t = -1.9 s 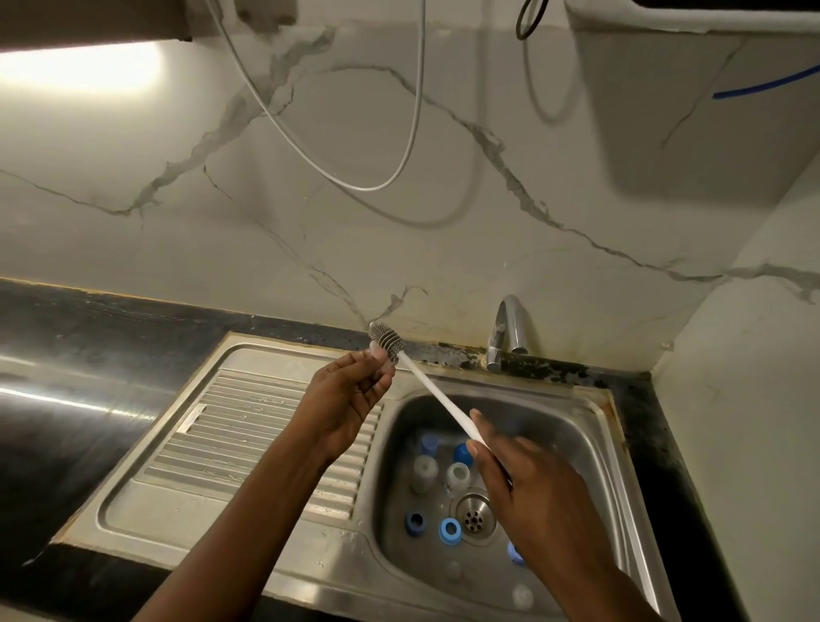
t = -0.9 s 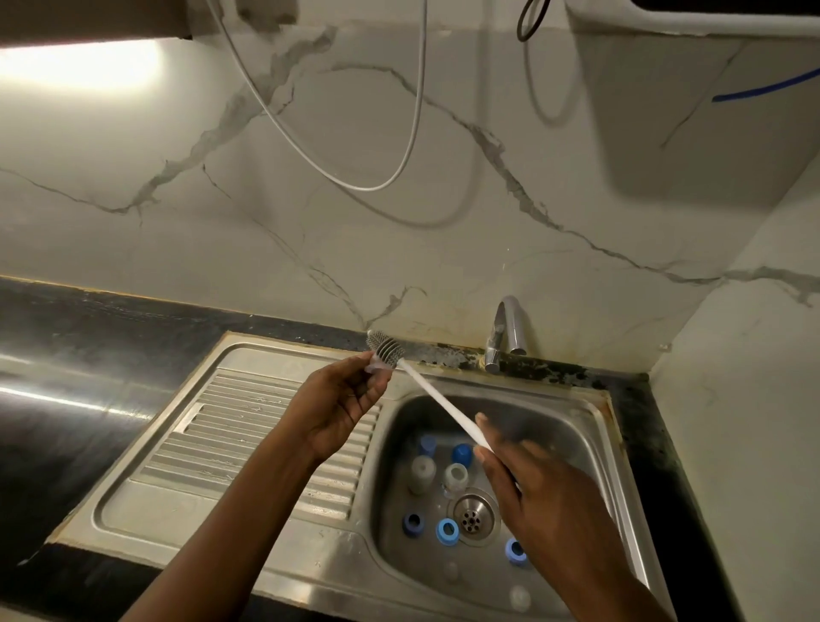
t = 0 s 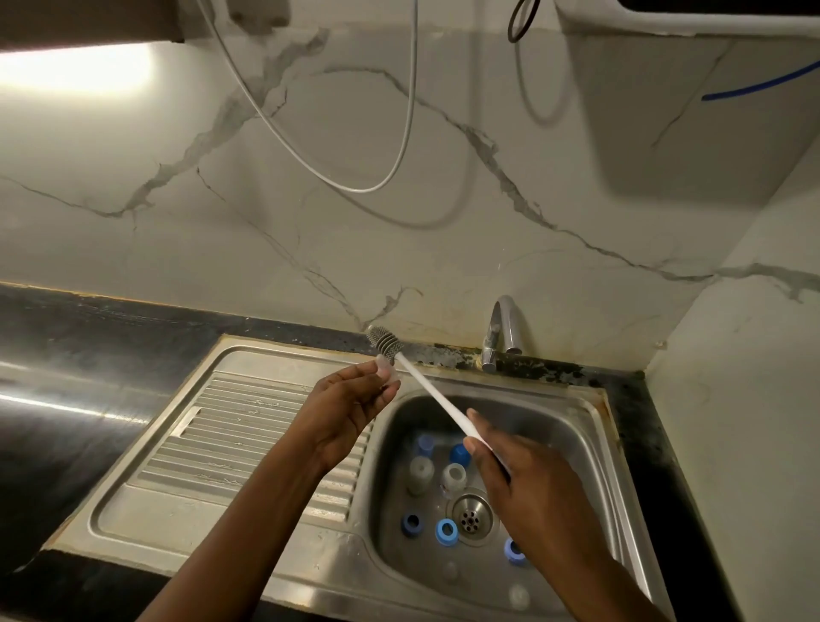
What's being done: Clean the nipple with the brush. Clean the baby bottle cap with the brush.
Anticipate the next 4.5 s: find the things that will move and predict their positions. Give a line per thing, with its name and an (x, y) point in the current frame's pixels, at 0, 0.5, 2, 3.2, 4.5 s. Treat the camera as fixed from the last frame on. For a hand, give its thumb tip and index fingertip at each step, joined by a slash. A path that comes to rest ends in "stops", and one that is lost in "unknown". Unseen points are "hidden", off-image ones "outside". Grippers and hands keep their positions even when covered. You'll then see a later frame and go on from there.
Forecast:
white bottle brush: (434, 394) (435, 397) (513, 451) (545, 467) (483, 447)
clear bottle nipple: (384, 368) (398, 374) hidden (443, 507) hidden
blue bottle cap: (460, 454) (460, 454) (460, 454) (467, 450) (433, 397)
left hand: (384, 376)/(391, 365) (384, 379)/(397, 371) (425, 535)/(426, 524) (468, 450)/(475, 436) (423, 382)/(429, 382)
right hand: (472, 444)/(468, 403) (472, 442)/(468, 399) (544, 504)/(544, 476) (570, 516)/(573, 496) (523, 494)/(513, 460)

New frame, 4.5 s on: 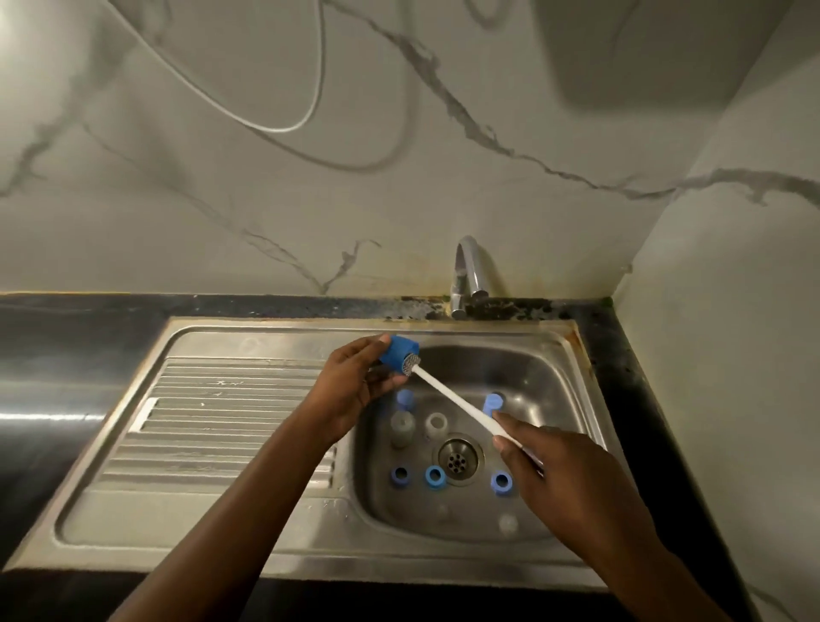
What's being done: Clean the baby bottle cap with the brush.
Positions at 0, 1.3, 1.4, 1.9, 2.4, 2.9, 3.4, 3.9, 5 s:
white bottle brush: (455, 399) (380, 391) (378, 390) (377, 390) (387, 368) (401, 352) (409, 363) (388, 339) (397, 367)
blue bottle cap: (400, 354) (316, 324) (316, 323) (310, 321) (318, 320) (328, 316) (294, 313) (337, 331) (310, 318)
left hand: (387, 340)/(394, 339) (298, 298)/(309, 308) (298, 302)/(315, 314) (289, 294)/(304, 301) (301, 295)/(310, 302) (308, 293)/(321, 298) (268, 289)/(286, 299) (315, 307)/(334, 315) (286, 301)/(310, 306)
right hand: (499, 440)/(487, 407) (421, 431)/(404, 391) (418, 429)/(404, 386) (422, 429)/(403, 397) (434, 406)/(414, 364) (447, 389)/(432, 351) (455, 412)/(435, 365) (425, 379)/(419, 336) (443, 418)/(423, 370)

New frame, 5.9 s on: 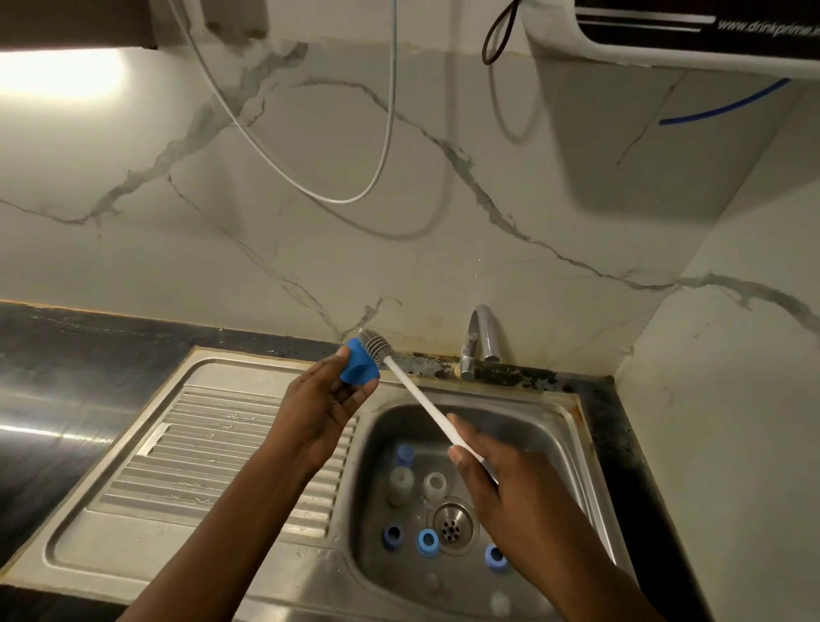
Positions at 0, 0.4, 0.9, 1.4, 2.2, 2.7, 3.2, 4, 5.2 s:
white bottle brush: (425, 401) (423, 388) (418, 396) (437, 375) (419, 392) (415, 378) (426, 403) (418, 410) (417, 392)
blue bottle cap: (359, 363) (374, 371) (359, 362) (372, 350) (355, 352) (364, 353) (342, 343) (334, 343) (350, 365)
left hand: (345, 353)/(354, 354) (369, 358)/(377, 364) (348, 354)/(367, 355) (356, 346)/(373, 348) (340, 338)/(352, 348) (344, 342)/(359, 344) (328, 333)/(345, 336) (323, 335)/(337, 342) (343, 347)/(355, 354)
right hand: (456, 451)/(446, 406) (452, 434)/(450, 392) (451, 444)/(443, 403) (465, 427)/(464, 382) (454, 451)/(442, 402) (449, 430)/(445, 388) (457, 457)/(448, 411) (458, 464)/(447, 417) (446, 441)/(441, 396)

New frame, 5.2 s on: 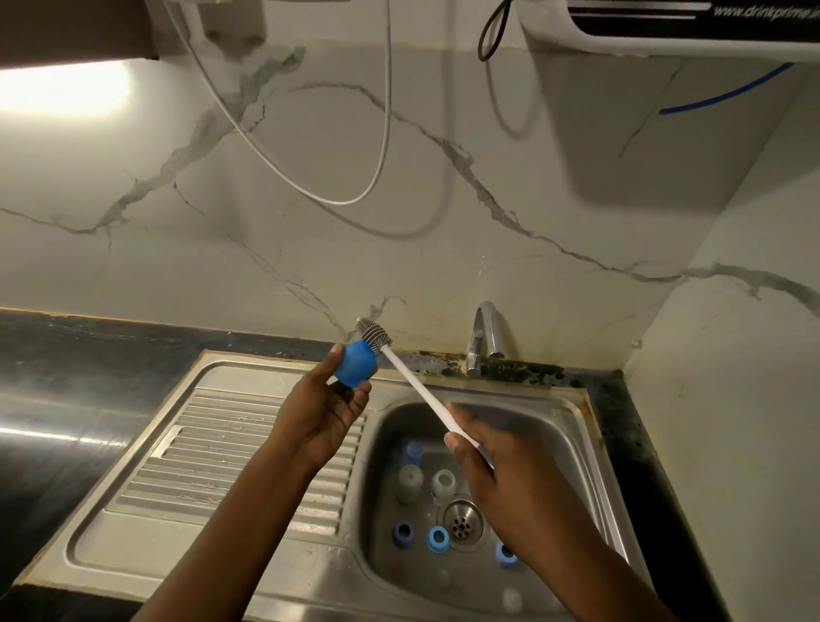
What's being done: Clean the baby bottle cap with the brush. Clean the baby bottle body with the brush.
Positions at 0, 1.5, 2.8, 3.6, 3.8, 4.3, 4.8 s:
white bottle brush: (422, 390) (437, 409) (487, 416) (527, 444) (526, 444) (530, 446) (522, 440)
blue bottle cap: (355, 364) (368, 361) (415, 392) (442, 443) (449, 450) (447, 458) (447, 458)
left hand: (348, 347)/(360, 353) (365, 353)/(369, 355) (410, 384)/(413, 388) (444, 451)/(448, 427) (447, 455)/(454, 434) (443, 455)/(453, 438) (445, 484)/(452, 459)
right hand: (451, 437)/(445, 393) (471, 457)/(462, 413) (512, 464)/(505, 431) (547, 488)/(547, 455) (547, 487)/(548, 461) (550, 488)/(553, 465) (542, 485)/(545, 457)

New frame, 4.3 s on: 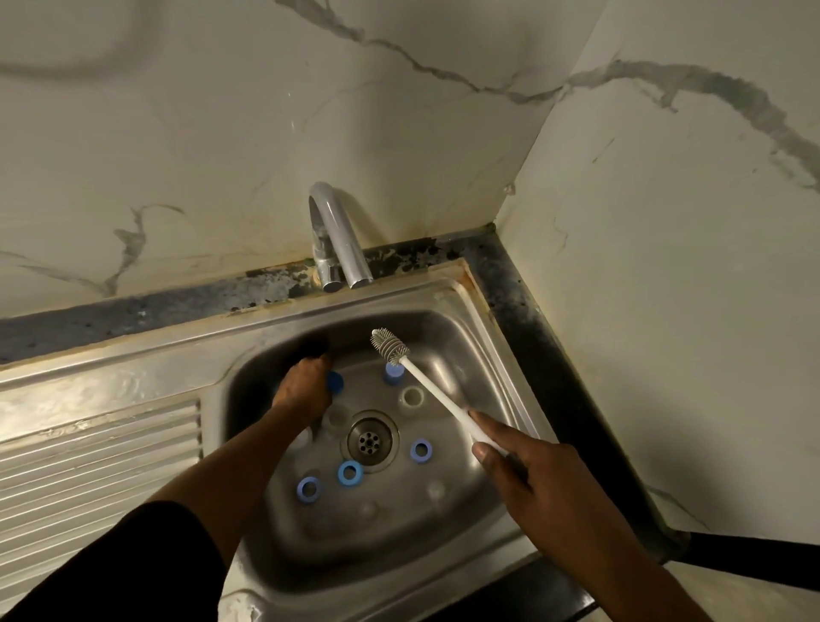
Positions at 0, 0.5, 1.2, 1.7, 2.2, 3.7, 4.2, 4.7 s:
white bottle brush: (438, 394) (428, 395) (395, 438) (270, 498) (209, 530) (167, 484) (169, 547) (173, 477)
clear printed baby bottle body: (334, 419) (332, 419) (270, 373) (129, 434) (91, 439) (41, 416) outside (35, 406)
left hand: (326, 391)/(331, 365) (339, 426)/(338, 392) (235, 376)/(248, 365) (77, 469)/(115, 413) outside/(53, 436) outside/(54, 406) outside outside/(48, 409)
right hand: (478, 449)/(469, 404) (469, 451)/(459, 403) (456, 495)/(430, 436) (364, 563)/(324, 480) (330, 586)/(280, 497) (281, 551)/(243, 451) (293, 589)/(244, 493) (293, 547)/(252, 443)

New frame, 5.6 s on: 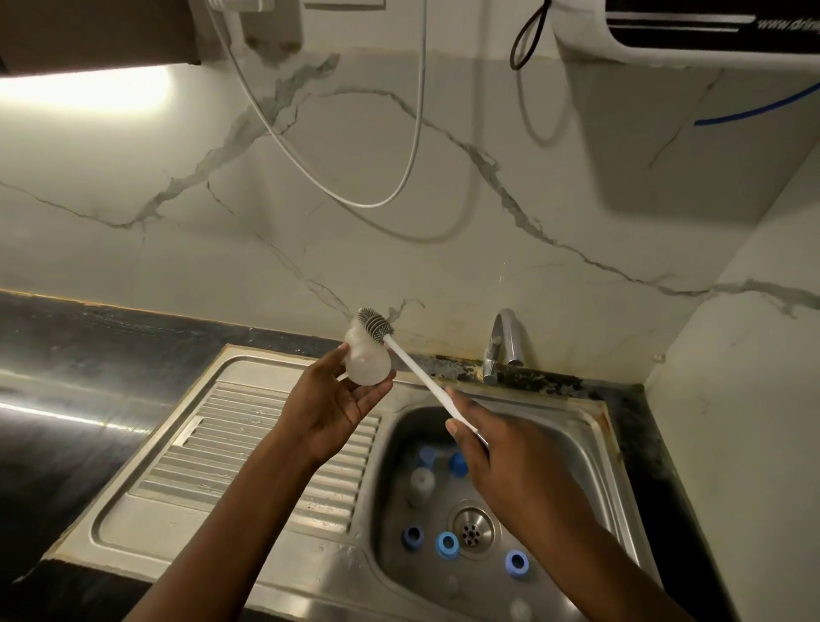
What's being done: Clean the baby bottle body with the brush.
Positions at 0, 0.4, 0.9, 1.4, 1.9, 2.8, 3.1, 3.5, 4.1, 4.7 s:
white bottle brush: (423, 376) (421, 393) (441, 381) (437, 402) (438, 385) (444, 380) (430, 403) (440, 396) (436, 391) (445, 376)
clear printed baby bottle body: (366, 351) (362, 357) (387, 362) (369, 354) (383, 367) (388, 360) (367, 357) (379, 360) (378, 354) (387, 354)
left hand: (353, 344)/(369, 353) (357, 342)/(367, 351) (381, 357)/(393, 364) (358, 346)/(379, 346) (378, 354)/(386, 366) (379, 353)/(396, 364) (367, 340)/(380, 349) (368, 345)/(392, 357) (369, 343)/(380, 357) (374, 351)/(390, 357)
right hand: (454, 418)/(453, 375) (457, 440)/(454, 394) (472, 429)/(469, 390) (471, 453)/(467, 407) (473, 436)/(469, 392) (471, 429)/(468, 389) (467, 451)/(463, 405) (475, 445)/(471, 400) (470, 440)/(465, 394) (475, 429)/(475, 387)

